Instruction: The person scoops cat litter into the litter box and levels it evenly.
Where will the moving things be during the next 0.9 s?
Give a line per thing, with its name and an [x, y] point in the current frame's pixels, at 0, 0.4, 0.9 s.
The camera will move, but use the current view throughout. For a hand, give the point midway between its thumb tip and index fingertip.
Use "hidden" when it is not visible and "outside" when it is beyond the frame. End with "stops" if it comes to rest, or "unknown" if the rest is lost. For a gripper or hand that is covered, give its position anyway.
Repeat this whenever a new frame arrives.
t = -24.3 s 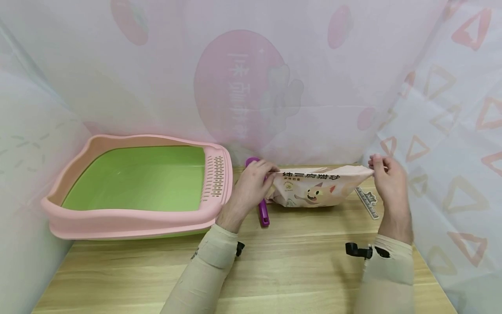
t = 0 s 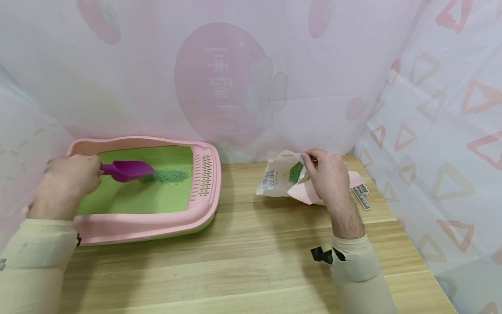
purple plastic scoop: [125, 170] [141, 161] hidden
left hand: [94, 176] [104, 164] unknown

